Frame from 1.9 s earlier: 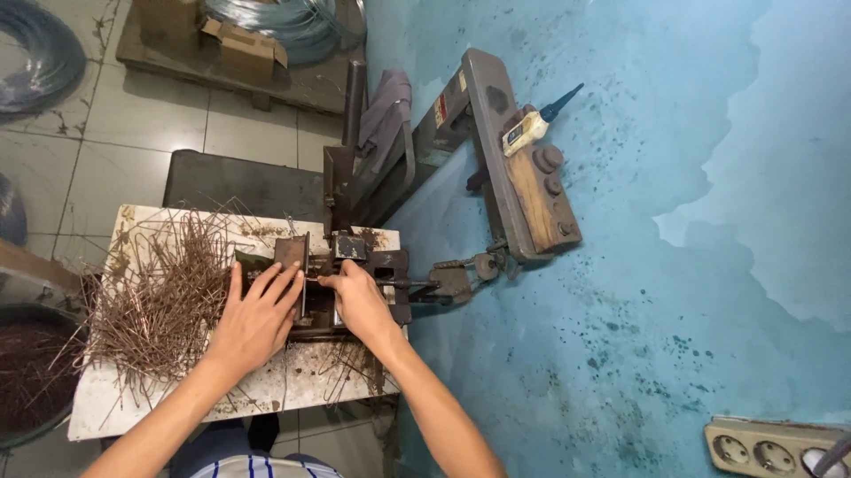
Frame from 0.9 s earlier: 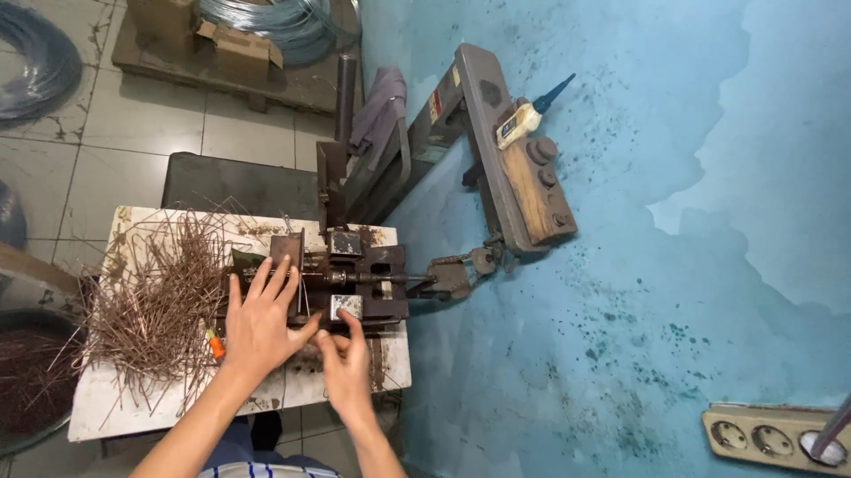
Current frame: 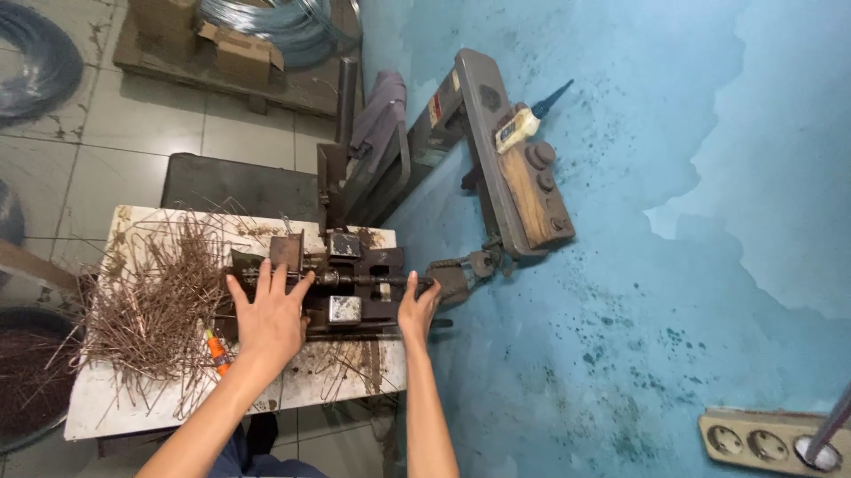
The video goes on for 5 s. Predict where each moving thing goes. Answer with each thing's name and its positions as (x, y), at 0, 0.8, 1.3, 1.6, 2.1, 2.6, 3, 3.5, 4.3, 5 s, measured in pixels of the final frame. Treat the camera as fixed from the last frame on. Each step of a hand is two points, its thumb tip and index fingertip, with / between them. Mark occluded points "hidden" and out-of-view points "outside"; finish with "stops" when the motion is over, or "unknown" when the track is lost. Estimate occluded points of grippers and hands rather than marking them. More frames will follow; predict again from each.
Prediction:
hinged metal clamp lever with handle: (339, 147) (339, 147) (339, 147) (339, 147) (339, 147) (339, 147) (339, 147) (339, 147) (339, 147) (360, 185)
thin bent copper-colored wire: (300, 287) (302, 289) (306, 288) (304, 286) (305, 284) (303, 287) (304, 290) (301, 290) (305, 269) (305, 269)
left hand: (306, 323)/(311, 280) (317, 317)/(311, 262) (317, 319)/(313, 264) (329, 318)/(298, 256) (331, 319)/(298, 256) (326, 319)/(297, 257) (316, 322)/(296, 257) (310, 325)/(297, 256) (312, 212)/(281, 208) (351, 231)/(350, 193)
right hand: (417, 274)/(430, 281) (417, 272)/(434, 283) (416, 272)/(431, 285) (404, 270)/(427, 283) (395, 269)/(425, 282) (391, 272)/(425, 282) (390, 277)/(426, 281) (396, 269)/(423, 281) stops

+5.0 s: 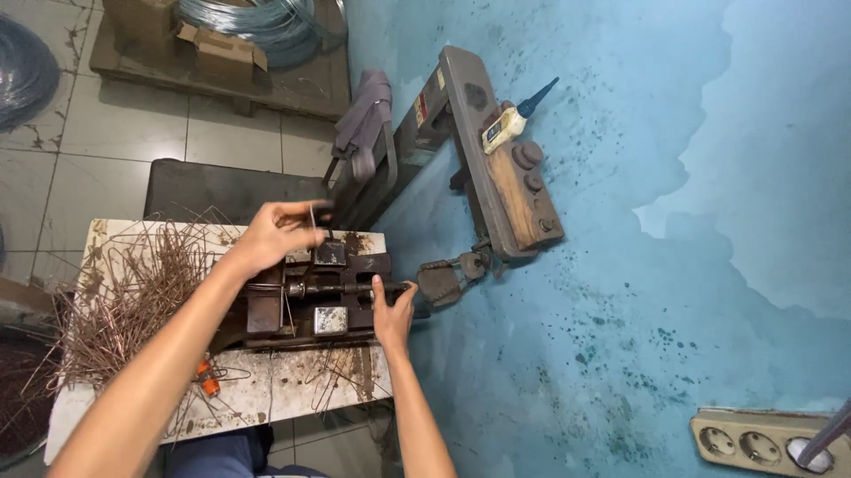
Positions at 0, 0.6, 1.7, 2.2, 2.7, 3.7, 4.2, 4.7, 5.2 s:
hinged metal clamp lever with handle: (340, 194) (335, 330) stops
left hand: (332, 243)/(331, 203) (303, 355)/(330, 290) (361, 390)/(346, 391) (360, 388)/(346, 389) (359, 389)/(349, 389) stops
right hand: (379, 275)/(411, 281) (433, 274)/(411, 287) (462, 253)/(460, 241) (397, 289)/(395, 277) (472, 269)/(469, 266) (446, 231)/(458, 214) (396, 347)/(402, 347) (449, 233)/(448, 216) (389, 343)/(403, 322)

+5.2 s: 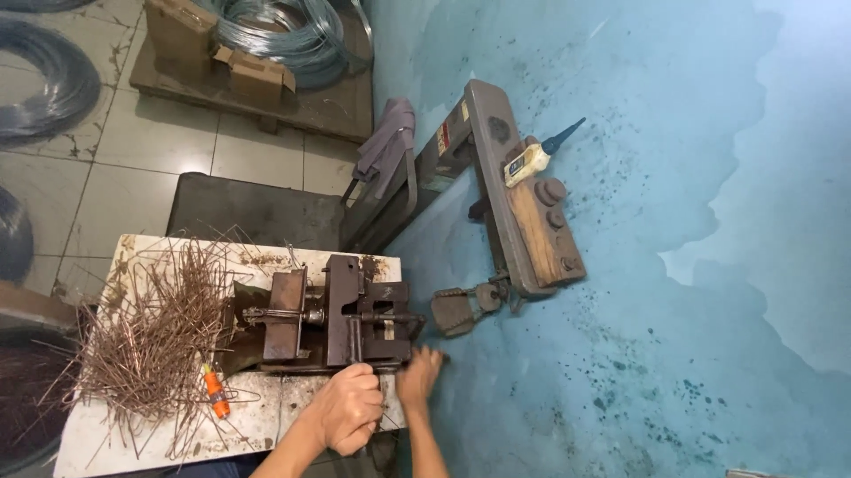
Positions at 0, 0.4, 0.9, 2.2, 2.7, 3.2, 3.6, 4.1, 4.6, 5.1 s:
hinged metal clamp lever with handle: (356, 357) (355, 354) (357, 353) (353, 183) stops
metal hand crank with shaft: (419, 320) (424, 318) (424, 317) (426, 315) (432, 317) stops
left hand: (368, 426)/(360, 425) (368, 423)/(356, 422) (320, 361)/(354, 305) (336, 199)/(334, 213) (341, 245)/(319, 246) (304, 247)/(300, 245) (221, 322)/(215, 296) (195, 295)/(175, 269) (145, 260)/(151, 248) (173, 280)/(168, 257)
right hand: (401, 371)/(416, 350) (463, 380)/(461, 385) (442, 396)/(440, 396) (417, 296)/(425, 306) (427, 301)/(433, 314) (438, 300)/(433, 305) (441, 301)/(436, 306) stops

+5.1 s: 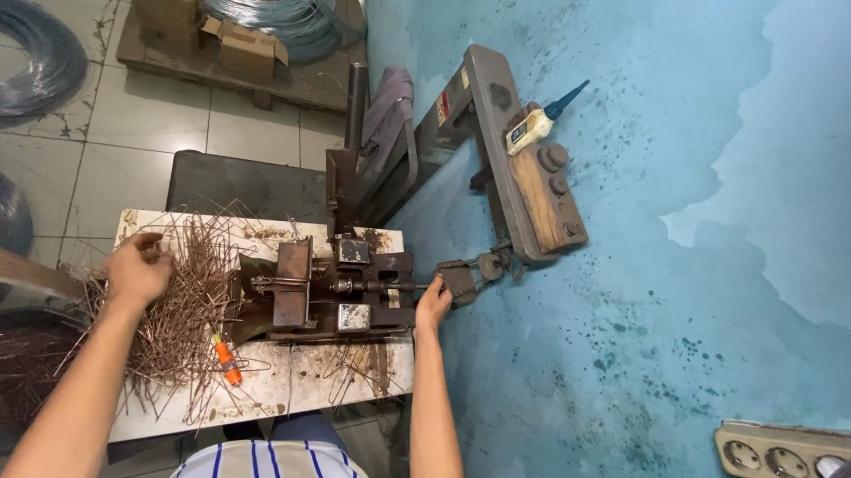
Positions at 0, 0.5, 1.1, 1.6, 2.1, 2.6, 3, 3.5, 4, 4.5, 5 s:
thin bent copper-colored wire: hidden hidden hidden hidden hidden (220, 264) (209, 236) (316, 283) stops
left hand: (173, 262)/(167, 240) (174, 302)/(173, 284) (161, 293)/(158, 274) (188, 334)/(168, 300) (213, 304)/(193, 281) (228, 292)/(227, 275) (222, 248)/(198, 224) (293, 294)/(292, 280) (282, 292)/(288, 285) (283, 306)/(291, 277) (292, 321)/(304, 289)
right hand: (442, 276)/(440, 277) (442, 277)/(442, 277) (442, 277)/(442, 276) (441, 277)/(440, 276) (441, 277)/(439, 276) (441, 277)/(438, 276) (438, 276)/(437, 282) (337, 293)/(335, 286) (342, 291)/(337, 289) (331, 293)/(330, 292) (345, 298)/(325, 289)

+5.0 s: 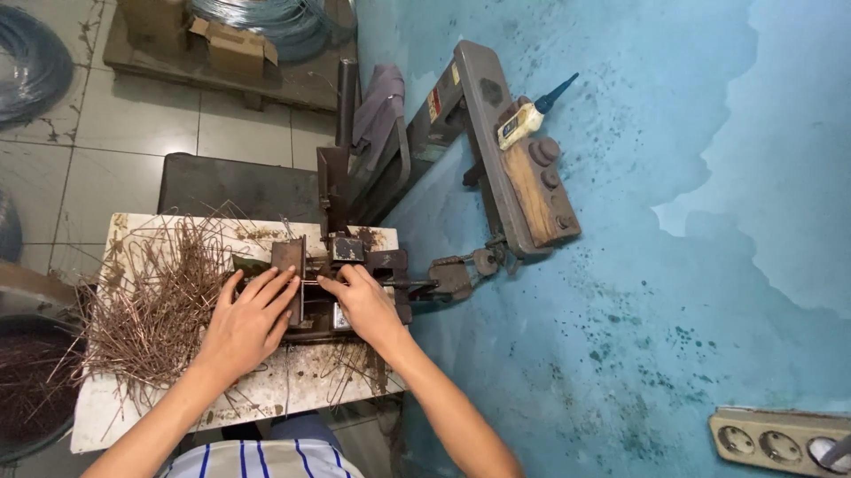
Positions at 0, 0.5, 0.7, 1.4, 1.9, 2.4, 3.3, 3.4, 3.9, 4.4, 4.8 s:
left hand: (289, 315)/(300, 283) (292, 317)/(300, 284) (289, 321)/(298, 288) (323, 316)/(302, 277) (314, 319)/(314, 279) (312, 319)/(313, 282) (326, 314)/(305, 261) stops
right hand: (342, 291)/(321, 282) (330, 293)/(317, 277) (302, 306)/(309, 285) (316, 351)/(325, 328) (437, 279)/(457, 282) (426, 271)/(439, 282) (416, 274)/(435, 284) (418, 273)/(433, 282) (404, 276)/(431, 283) (408, 272)/(428, 282) (398, 273)/(418, 278)

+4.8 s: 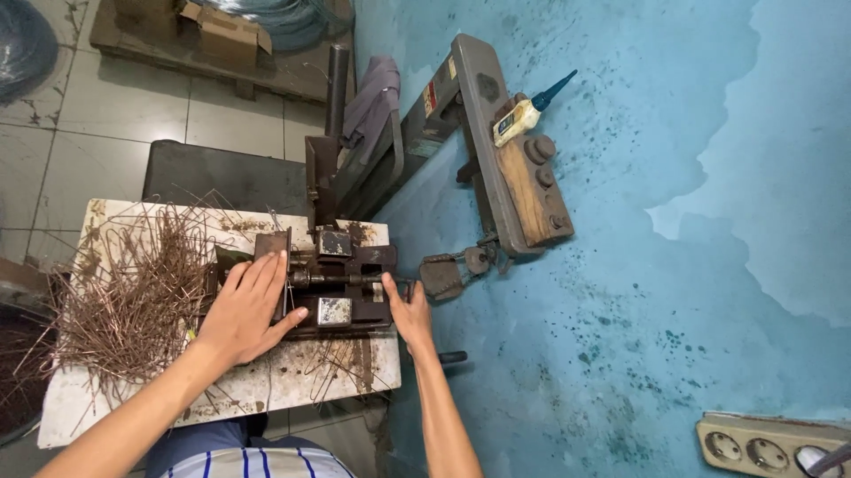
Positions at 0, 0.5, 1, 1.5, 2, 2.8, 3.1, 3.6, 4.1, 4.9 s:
hinged metal clamp lever with handle: (328, 139) (328, 139) (330, 147) (348, 304) (341, 323) stops
left hand: (308, 317)/(286, 261) (305, 227)/(277, 209) (316, 151)/(335, 175) (323, 327)/(336, 270) (317, 360)/(337, 288) (365, 387)/(351, 389) (364, 390)/(350, 391) (361, 392)/(347, 393) (361, 389)/(351, 389) (359, 394)/(347, 396)
right hand: (384, 272)/(405, 277) (393, 275)/(413, 281) (393, 276)/(415, 281) (393, 274)/(411, 280) (397, 332)/(412, 294) (476, 294)/(480, 316) (441, 199)/(448, 200) (395, 345)/(403, 334) (466, 228)/(466, 242) (418, 367)/(412, 364)

